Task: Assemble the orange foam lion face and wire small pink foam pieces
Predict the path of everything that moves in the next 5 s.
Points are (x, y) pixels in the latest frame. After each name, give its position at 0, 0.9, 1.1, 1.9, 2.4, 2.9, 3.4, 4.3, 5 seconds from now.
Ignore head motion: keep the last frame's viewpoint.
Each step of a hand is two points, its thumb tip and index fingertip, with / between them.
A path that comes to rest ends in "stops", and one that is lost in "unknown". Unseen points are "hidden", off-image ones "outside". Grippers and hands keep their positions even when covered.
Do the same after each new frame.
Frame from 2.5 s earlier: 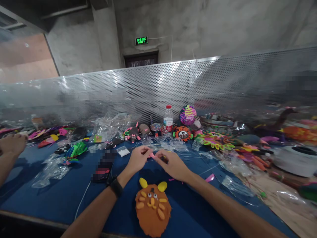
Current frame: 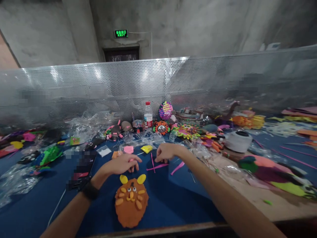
pink plastic sculpting tool: (153, 162) (172, 150) (155, 148) (146, 162) (146, 164) (144, 166) stops
small pink foam piece: (131, 160) hidden hidden (126, 171) hidden hidden hidden (124, 172) (126, 171)
left hand: (142, 162)/(142, 165) (130, 172)/(137, 180) (128, 173)/(133, 182) (139, 175)/(133, 181) (140, 179)/(133, 181) (137, 178)/(134, 182) (139, 176)/(133, 181) (138, 177)/(131, 180) (138, 174)/(130, 178)
right hand: (155, 162)/(161, 163) (171, 149)/(174, 151) (154, 146)/(157, 149) (147, 160)/(145, 163) (145, 162)/(144, 166) (141, 167)/(140, 173) stops

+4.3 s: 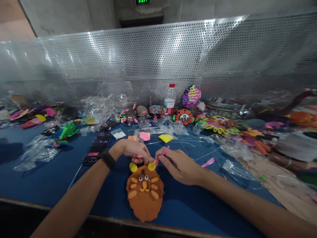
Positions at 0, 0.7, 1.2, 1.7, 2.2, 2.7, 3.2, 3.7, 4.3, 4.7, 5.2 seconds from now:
left hand: (156, 164)/(146, 166) (156, 161)/(145, 163) (154, 165)/(143, 160) (157, 163)/(145, 163) (157, 163)/(144, 163) (157, 163)/(143, 161) (155, 165)/(144, 163) (154, 165)/(144, 162) (153, 166)/(144, 163) (153, 167)/(143, 161) (154, 168)/(145, 163)

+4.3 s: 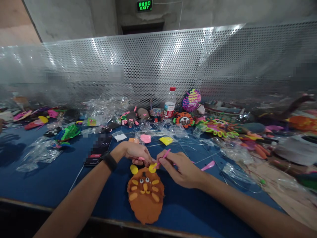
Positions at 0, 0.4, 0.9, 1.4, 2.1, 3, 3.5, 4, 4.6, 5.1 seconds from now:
pink plastic sculpting tool: (164, 157) (163, 157) (164, 156) (163, 156) (162, 154) (162, 156) (162, 157) (163, 157) (166, 150) (164, 149)
left hand: (154, 169)/(145, 165) (154, 169)/(144, 163) (155, 170)/(146, 165) (159, 167)/(146, 166) (159, 167)/(145, 166) (157, 168)/(146, 166) (154, 170)/(146, 167) (155, 169)/(148, 169) (162, 152)/(151, 160) (164, 142)/(161, 140)
right hand: (160, 161)/(156, 165) (159, 160)/(156, 166) (160, 159)/(157, 165) (160, 157)/(158, 163) (160, 156)/(157, 160) (159, 159)/(156, 163) (158, 160)/(156, 164) (159, 161)/(156, 165) (163, 145)/(165, 156) (165, 144)/(159, 138)

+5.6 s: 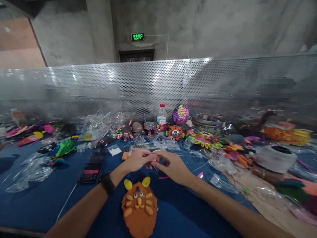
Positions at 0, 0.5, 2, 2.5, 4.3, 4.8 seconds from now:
small pink foam piece: (155, 159) hidden (145, 151) (144, 157) hidden hidden
left hand: (160, 155)/(154, 162) (156, 155)/(158, 159) (154, 155)/(148, 153) (150, 160)/(147, 162) unknown
right hand: (153, 161)/(150, 157) (156, 160)/(153, 154) (156, 155)/(153, 153) (155, 153)/(153, 149) (128, 151)/(120, 139) unknown

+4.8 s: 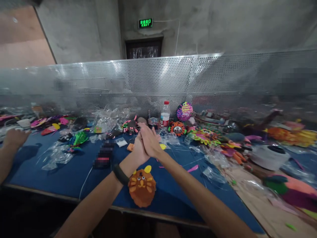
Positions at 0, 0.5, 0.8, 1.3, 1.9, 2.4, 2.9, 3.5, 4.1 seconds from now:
small pink foam piece: hidden hidden (147, 148) (147, 150) (151, 157) (153, 160) (152, 163) (151, 163) (149, 166)

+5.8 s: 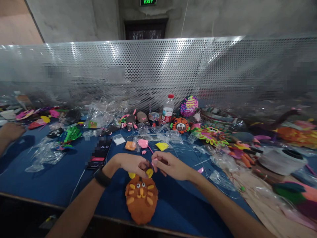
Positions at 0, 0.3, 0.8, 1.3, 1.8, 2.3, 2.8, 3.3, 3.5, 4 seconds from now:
small pink foam piece: (155, 162) (152, 167) (149, 174) stops
right hand: (151, 161)/(153, 165) (150, 170)/(150, 169) (150, 178)/(148, 175) (148, 179)/(146, 175) (152, 173)/(149, 167) (150, 168)/(153, 169) (152, 178)/(148, 172) (151, 179)/(148, 176) stops

